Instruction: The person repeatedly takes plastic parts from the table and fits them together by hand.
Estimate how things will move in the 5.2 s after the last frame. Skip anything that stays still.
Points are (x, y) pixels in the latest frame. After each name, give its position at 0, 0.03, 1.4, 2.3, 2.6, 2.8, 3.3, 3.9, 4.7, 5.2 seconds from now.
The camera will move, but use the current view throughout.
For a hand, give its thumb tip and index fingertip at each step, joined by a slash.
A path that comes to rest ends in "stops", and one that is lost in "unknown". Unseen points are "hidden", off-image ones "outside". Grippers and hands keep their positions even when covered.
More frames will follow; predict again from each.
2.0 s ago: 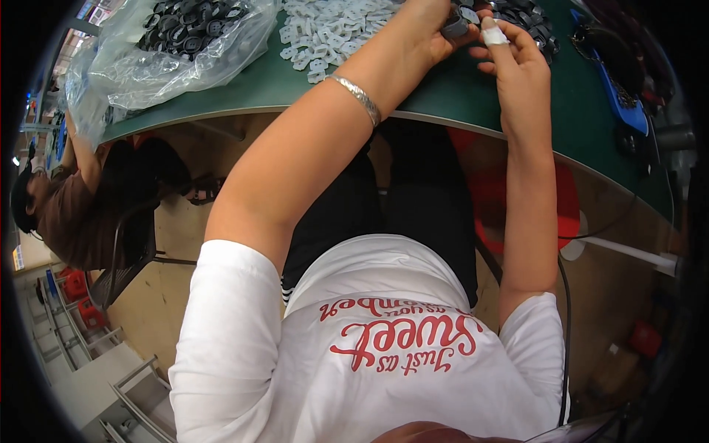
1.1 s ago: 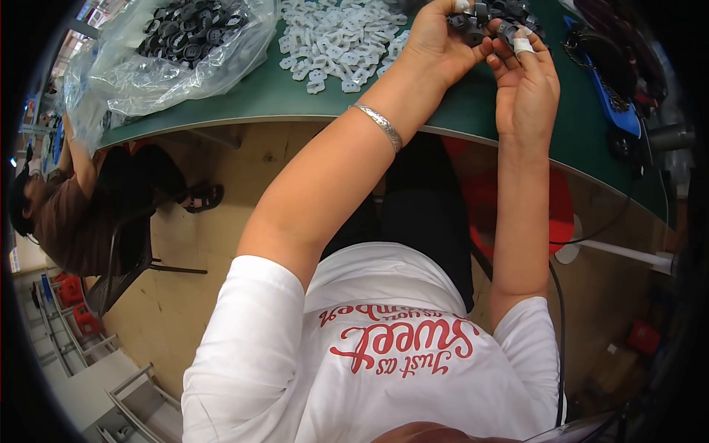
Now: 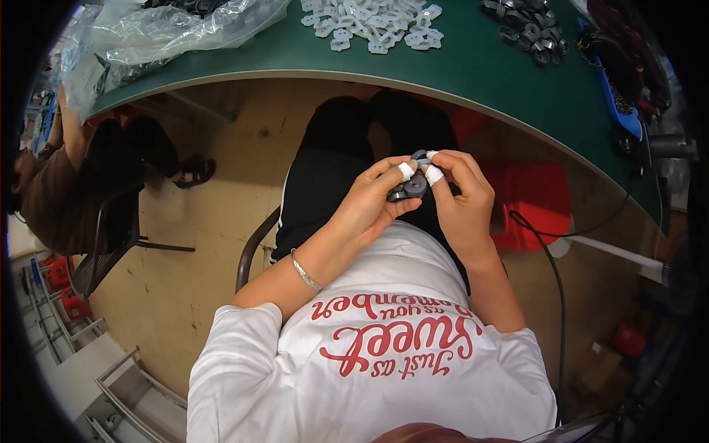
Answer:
handful of dark gray plastic caps: (408, 189) (407, 189) (395, 193) (393, 198) (392, 201) (385, 193) (370, 176) (361, 151) (374, 184) (377, 188)
dark gray round plastic cap: (420, 158) (419, 159) (412, 174) (411, 174) (408, 178) (408, 176) (389, 110) hidden hidden hidden
dark gray round plastic cap: hidden hidden hidden hidden hidden hidden hidden (380, 148) (396, 161) (397, 168)
translucent white plastic insert: (423, 162) (421, 162) (412, 176) hidden hidden hidden hidden hidden hidden hidden
translucent white plastic insert: hidden hidden hidden hidden hidden hidden hidden hidden (447, 35) (398, 159)
left hand: (408, 165)/(414, 162) (406, 164)/(412, 161) (399, 168)/(405, 167) (393, 168)/(401, 176) (403, 179)/(409, 182) (406, 187)/(405, 168) (381, 164)/(385, 147) (370, 149)/(373, 136) (375, 153)/(386, 157) (380, 159)/(387, 155)
right hand: (437, 170)/(435, 158) (436, 169)/(434, 158) (419, 171)/(418, 166) (413, 181)/(414, 173) (417, 183)/(414, 171) (421, 176)/(416, 162) (398, 111)/(404, 91) (393, 50)/(377, 40) (457, 34)/(455, 29) (412, 164)/(409, 154)

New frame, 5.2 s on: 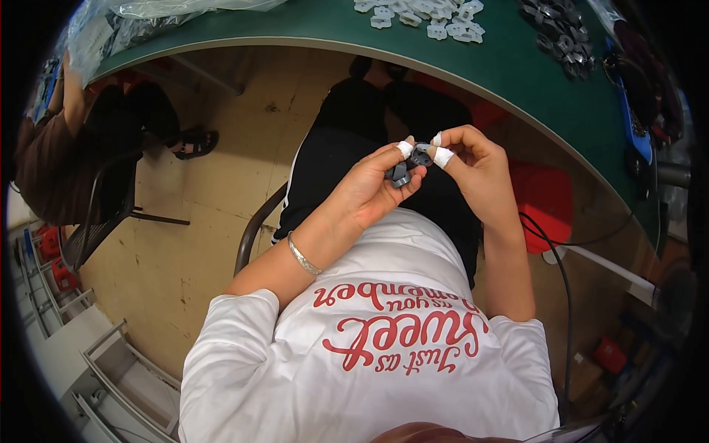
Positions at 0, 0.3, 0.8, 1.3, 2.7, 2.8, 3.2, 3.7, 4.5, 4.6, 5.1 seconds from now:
handful of dark gray plastic caps: (398, 174) (396, 176) (394, 179) (391, 184) (392, 200) (392, 203) (393, 210) (393, 208) (394, 207) (394, 206) (398, 193)
dark gray round plastic cap: (420, 156) (418, 157) (416, 161) (413, 170) (418, 184) (418, 183) (418, 192) (418, 193) (421, 185) stops
translucent white plastic insert: (424, 147) (425, 151) (420, 160) hidden hidden hidden hidden (416, 194) hidden hidden hidden
left hand: (404, 145)/(411, 141) (403, 147)/(410, 143) (402, 150)/(409, 149) (405, 158)/(406, 159) (411, 170)/(411, 185) (411, 172)/(412, 191) (416, 176)/(413, 200) (412, 176)/(409, 200) (416, 174)/(417, 197) (419, 179)/(419, 193) (415, 194)/(420, 168)
right hand: (438, 153)/(437, 143) (442, 157)/(437, 150) (431, 161)/(430, 154) (420, 165)/(413, 161) (428, 188)/(424, 178) (426, 190)/(422, 178) (426, 197)/(420, 189) (426, 191)/(416, 193) (423, 190)/(416, 185) (424, 187)/(421, 180) (435, 176)/(430, 162)

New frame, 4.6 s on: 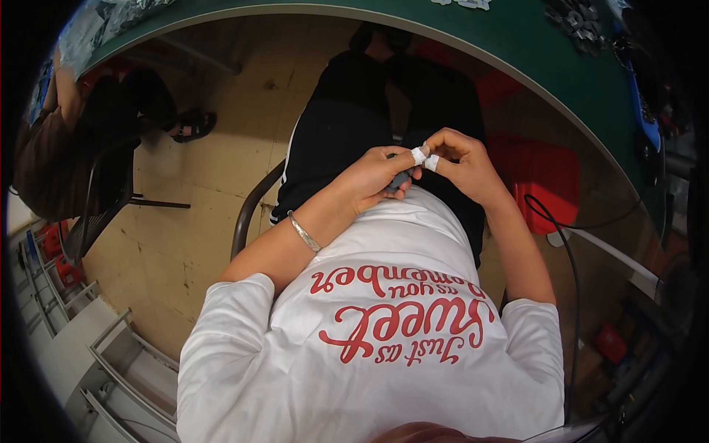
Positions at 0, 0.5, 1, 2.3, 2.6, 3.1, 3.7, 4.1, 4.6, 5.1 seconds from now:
handful of dark gray plastic caps: (397, 179) (401, 165) (382, 144) (392, 159) (393, 164) (391, 165) stops
left hand: (424, 150)/(423, 166) (419, 167)/(424, 139) (395, 119)/(399, 114) (404, 138)/(410, 128) (400, 134)/(409, 131) (402, 136)/(407, 132) (398, 142)/(402, 139) stops
right hand: (428, 160)/(425, 152) (440, 147)/(435, 133) outside (427, 145)/(423, 131) (432, 145)/(429, 131) (424, 146)/(426, 135) (414, 150)/(413, 144) (426, 150)/(414, 144) (425, 152)/(411, 143) (421, 152)/(409, 144)

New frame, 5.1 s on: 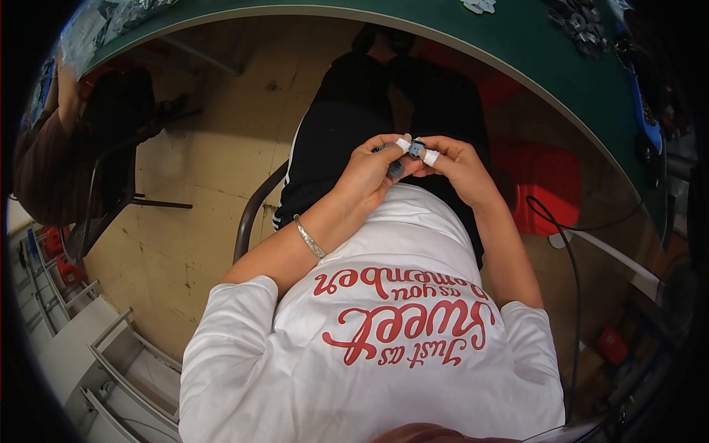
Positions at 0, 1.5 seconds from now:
left hand: (401, 140)/(404, 139) (414, 152)/(419, 165)
right hand: (425, 153)/(413, 145) (428, 158)/(426, 151)

